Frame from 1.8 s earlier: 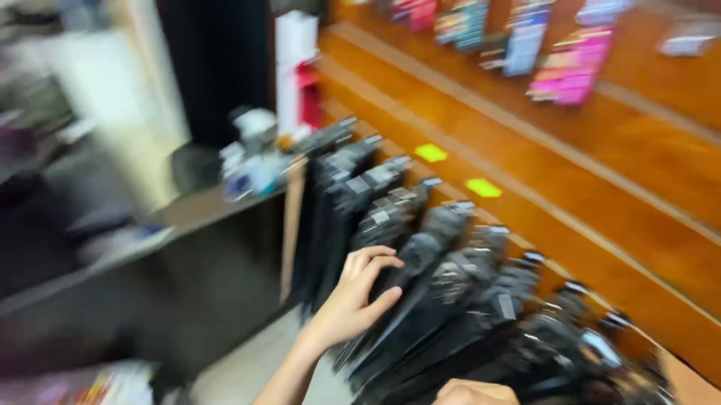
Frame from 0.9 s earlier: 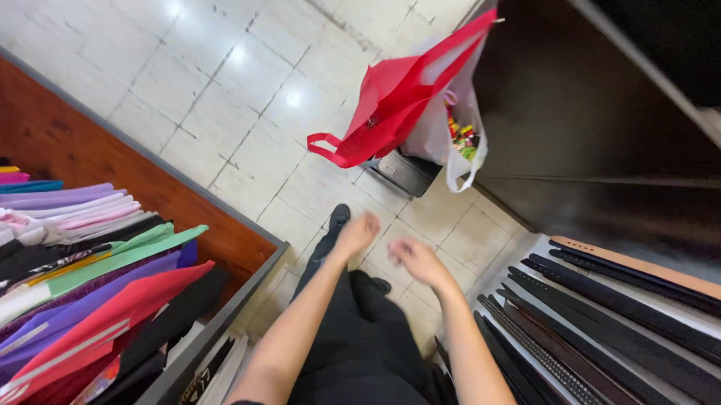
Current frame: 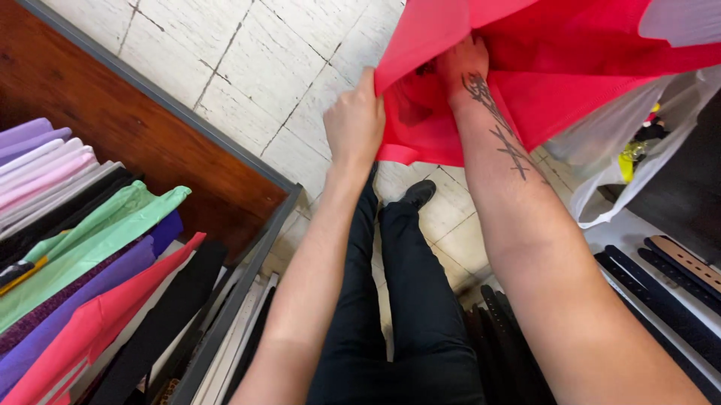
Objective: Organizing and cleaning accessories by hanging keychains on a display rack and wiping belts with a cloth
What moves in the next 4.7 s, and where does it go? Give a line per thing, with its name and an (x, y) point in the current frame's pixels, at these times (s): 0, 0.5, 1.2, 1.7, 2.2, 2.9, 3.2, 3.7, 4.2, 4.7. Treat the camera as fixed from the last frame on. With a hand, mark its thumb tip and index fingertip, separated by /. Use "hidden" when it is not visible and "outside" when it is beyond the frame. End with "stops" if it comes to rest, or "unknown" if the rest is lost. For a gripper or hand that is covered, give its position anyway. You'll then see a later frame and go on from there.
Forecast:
red tote bag: (518, 73) (522, 52) (517, 85) (517, 85) hidden hidden hidden hidden hidden hidden
left hand: (375, 98)/(372, 83) (392, 107)/(385, 104) outside outside outside outside outside outside outside outside
right hand: (439, 54)/(442, 45) (474, 114)/(474, 117) outside outside outside outside outside outside outside outside

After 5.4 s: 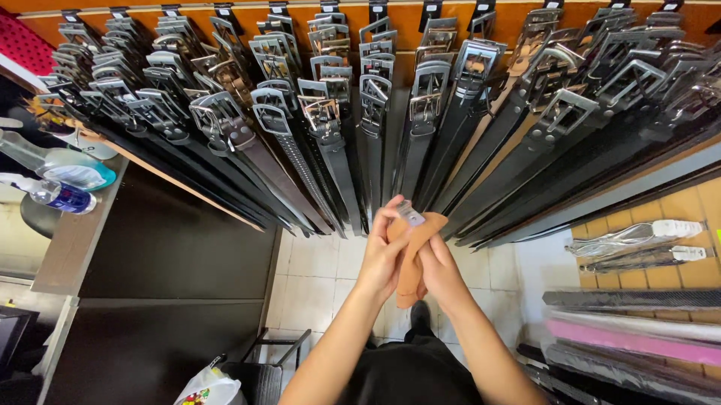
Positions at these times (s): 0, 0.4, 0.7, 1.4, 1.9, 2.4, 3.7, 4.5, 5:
orange cleaning cloth: (415, 250) (426, 234) (427, 227) (540, 281) (592, 42) (587, 51) stops
metal slatwall hook: (410, 214) (406, 231) (395, 231) (367, 230) (400, 234) (436, 254) outside outside outside
left hand: (411, 230)/(403, 224) (411, 243)/(407, 233) (414, 230)/(410, 242) (347, 217)/(361, 235) (386, 217)/(400, 240) (453, 222)/(429, 258) outside outside outside
right hand: (417, 238)/(414, 217) (422, 241)/(417, 241) (417, 240)/(428, 245) (591, 260)/(553, 248) (616, 72)/(607, 44) (468, 266)/(444, 274) unknown

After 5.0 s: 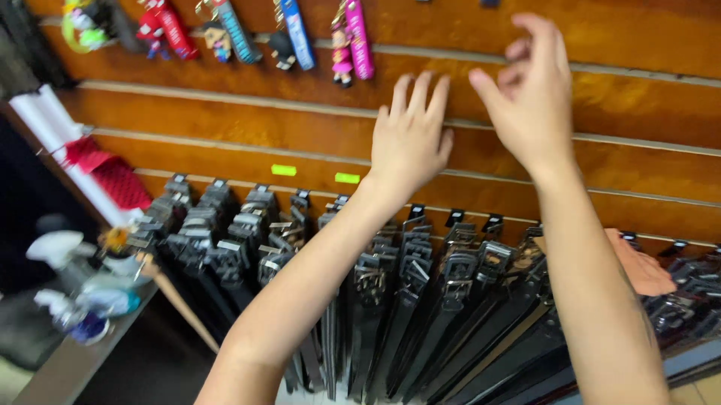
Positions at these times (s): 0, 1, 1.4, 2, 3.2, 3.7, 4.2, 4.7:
left hand: (448, 134)/(443, 79) outside outside outside outside outside outside outside
right hand: (478, 77)/(510, 27) outside outside outside outside outside outside outside

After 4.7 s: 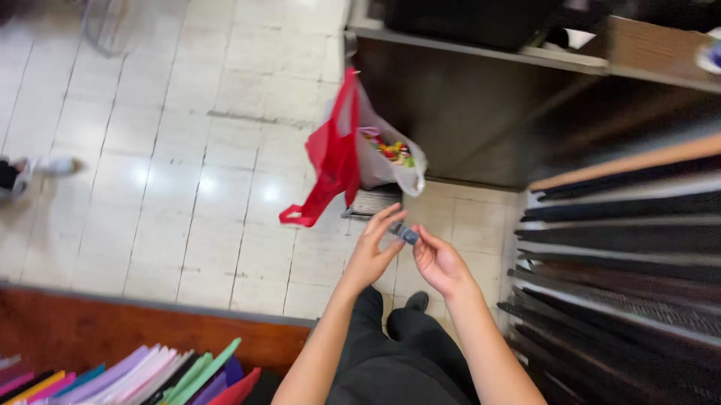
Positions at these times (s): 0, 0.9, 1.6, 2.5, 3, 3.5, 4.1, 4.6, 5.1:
metal slatwall hook: (404, 233) outside outside outside outside outside outside outside outside
left hand: (404, 241)/(406, 218) outside outside outside outside outside outside outside outside
right hand: (423, 231)/(419, 227) outside unknown

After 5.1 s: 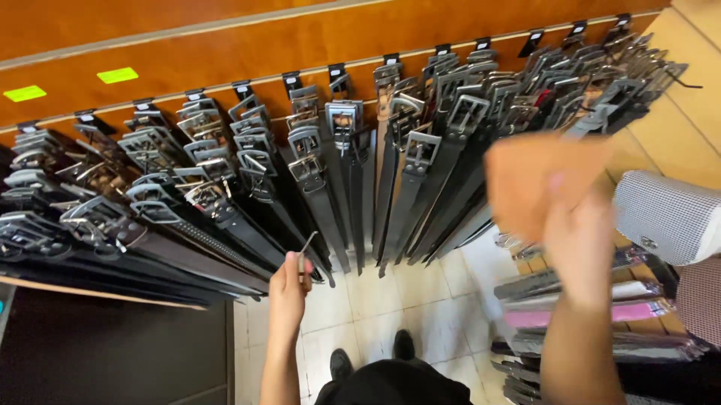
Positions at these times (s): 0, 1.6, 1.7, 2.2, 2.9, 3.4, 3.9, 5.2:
orange cleaning cloth: (539, 180) (438, 85) stops
metal slatwall hook: (304, 256) outside outside outside outside outside outside hidden
left hand: (289, 253)/(309, 273) outside outside outside outside outside outside outside
right hand: (548, 186)/(544, 184) outside outside outside outside outside outside outside

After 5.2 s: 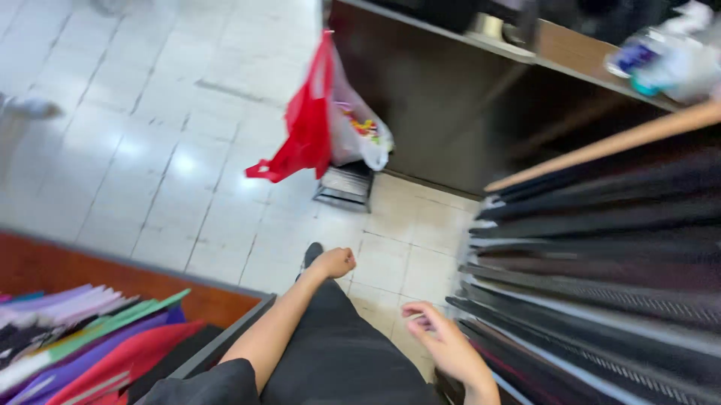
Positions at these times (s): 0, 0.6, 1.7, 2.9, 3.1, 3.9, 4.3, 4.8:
red tote bag: (304, 126) (269, 75) (289, 98) (317, 123) (317, 123) hidden hidden hidden
metal slatwall hook: hidden hidden (299, 153) (441, 218) (505, 293) outside outside outside
left hand: (352, 261)/(351, 263) (286, 155)/(272, 139) (275, 147)/(273, 146) (434, 216)/(436, 224) (499, 293)/(485, 296) outside outside outside
right hand: (408, 323)/(401, 312) (307, 155)/(304, 148) (295, 155)/(295, 155) (451, 219)/(443, 210) (513, 296)/(505, 293) outside outside outside

